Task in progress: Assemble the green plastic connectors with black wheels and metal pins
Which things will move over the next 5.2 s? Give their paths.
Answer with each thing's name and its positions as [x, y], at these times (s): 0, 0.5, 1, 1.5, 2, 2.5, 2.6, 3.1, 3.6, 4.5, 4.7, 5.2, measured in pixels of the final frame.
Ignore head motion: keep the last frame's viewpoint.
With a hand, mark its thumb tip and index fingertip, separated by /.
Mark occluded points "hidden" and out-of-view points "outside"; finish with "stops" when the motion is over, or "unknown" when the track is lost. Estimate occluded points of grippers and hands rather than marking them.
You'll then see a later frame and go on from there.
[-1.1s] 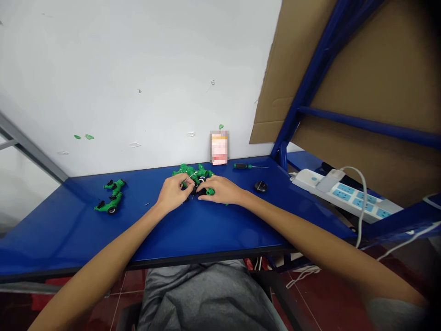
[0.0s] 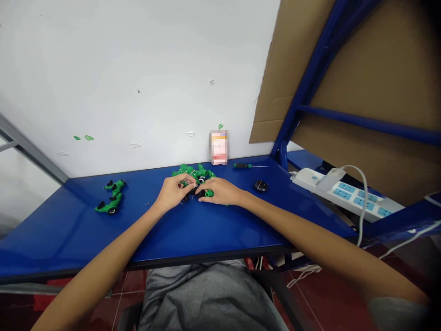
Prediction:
green plastic toy body with wheel: [206, 192] [206, 188] [211, 184] [211, 184] [211, 185] [211, 186] stops
right hand: [199, 200]/[196, 196] [197, 197]/[196, 192] [199, 184]/[197, 182] [200, 185]/[199, 183] [199, 186]/[199, 185] [200, 187]/[199, 186] [200, 188]/[200, 187] [202, 190]/[202, 189] stops

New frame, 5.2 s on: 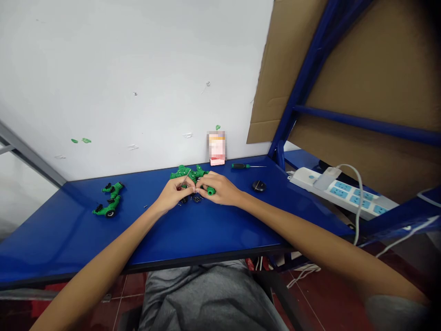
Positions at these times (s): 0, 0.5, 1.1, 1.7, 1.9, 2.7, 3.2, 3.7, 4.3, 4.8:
green plastic toy body with wheel: [208, 189] [206, 188] [205, 182] [206, 173] [203, 174] [197, 176] [187, 179] [158, 180] stops
small screwdriver with thin metal shaft: [184, 181] [184, 185] [184, 173] [187, 176] [190, 180] [183, 173] [173, 169] [159, 167] [144, 169] [125, 184]
left hand: [198, 187]/[193, 191] [194, 191]/[192, 193] [183, 179]/[187, 182] [187, 180]/[191, 183] [193, 184]/[192, 185] [192, 181]/[191, 173] [184, 170]/[184, 181] [168, 168]/[167, 175] [149, 168]/[145, 172] [131, 186]/[118, 186]
right hand: [197, 191]/[198, 192] [197, 189]/[198, 192] [207, 178]/[203, 174] [209, 163]/[212, 165] [205, 170]/[211, 168] [197, 179]/[198, 174] [194, 196]/[189, 176] [198, 191]/[190, 183] [199, 188]/[191, 188] [200, 186]/[192, 189]

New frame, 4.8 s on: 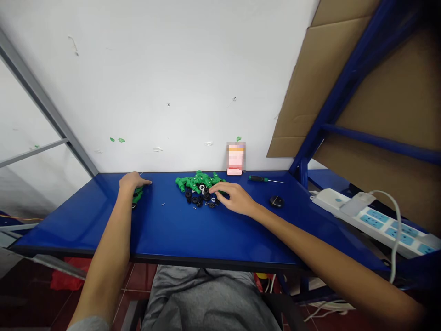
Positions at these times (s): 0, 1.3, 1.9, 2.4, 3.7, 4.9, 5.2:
green plastic toy with black wheels: [138, 188] [214, 184] [221, 184] [218, 189] [227, 184] stops
small screwdriver with thin metal shaft: [146, 181] [196, 173] [200, 180] [197, 178] [205, 183] stops
left hand: [151, 183]/[140, 182] [197, 176]/[201, 180] [204, 182]/[205, 184] [210, 188]/[208, 183] [205, 185]/[211, 190] [205, 187]/[209, 186] [204, 187]/[208, 185]
right hand: [216, 193]/[208, 194] [222, 182]/[212, 180] [222, 177]/[218, 177] [214, 193]/[213, 185] [228, 178]/[223, 176] [221, 180]/[220, 178] [221, 180]/[221, 176]

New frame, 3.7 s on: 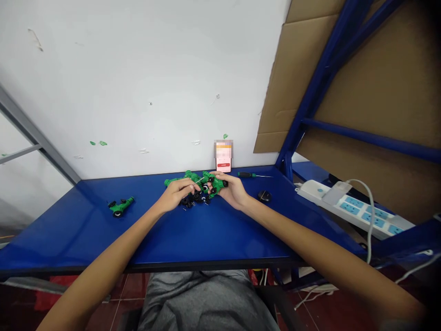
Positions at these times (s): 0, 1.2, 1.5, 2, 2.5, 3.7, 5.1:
left hand: [194, 185]/[200, 191] [193, 187]/[198, 186] [193, 188]/[197, 185] [196, 188]/[196, 194] [189, 185]/[187, 179] stops
right hand: [216, 177]/[212, 175] [210, 180]/[209, 177] [209, 179]/[210, 175] [208, 184]/[209, 176] [211, 177]/[214, 171] stops

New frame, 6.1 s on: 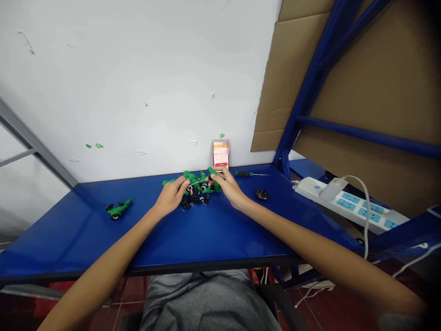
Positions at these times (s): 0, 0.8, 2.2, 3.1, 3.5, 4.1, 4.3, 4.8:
small screwdriver with thin metal shaft: [192, 184] [194, 187] [195, 189] [195, 189] [193, 193] [197, 204] [195, 205] [187, 198]
left hand: [188, 181]/[185, 191] [197, 190]/[192, 191] [197, 190]/[194, 200] [195, 191]/[194, 199] [197, 197]/[196, 201] [197, 211]/[198, 211] [197, 210]/[196, 211] [193, 200]/[194, 201]
right hand: [210, 175]/[212, 171] [205, 180]/[209, 173] [203, 184]/[206, 174] [202, 186]/[203, 177] [202, 186]/[203, 176] stops

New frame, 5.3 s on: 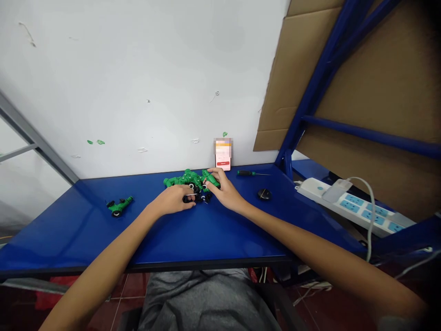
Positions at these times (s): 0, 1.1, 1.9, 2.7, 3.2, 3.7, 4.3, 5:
small screwdriver with thin metal shaft: [189, 197] [193, 193] [191, 190] [187, 188] [191, 187] [194, 185] [194, 190] [196, 191]
left hand: [193, 203]/[192, 203] [203, 194]/[203, 185] [198, 190]/[198, 185] [192, 190]/[191, 192] [189, 184]/[197, 187] [189, 183]/[193, 183] [196, 188]/[197, 193] [196, 190]/[197, 193]
right hand: [206, 182]/[207, 173] [207, 183]/[205, 179] [210, 180]/[207, 176] [209, 181]/[208, 177] [213, 176]/[213, 176] [210, 172]/[205, 170] [211, 170]/[205, 177] [208, 172]/[207, 177]

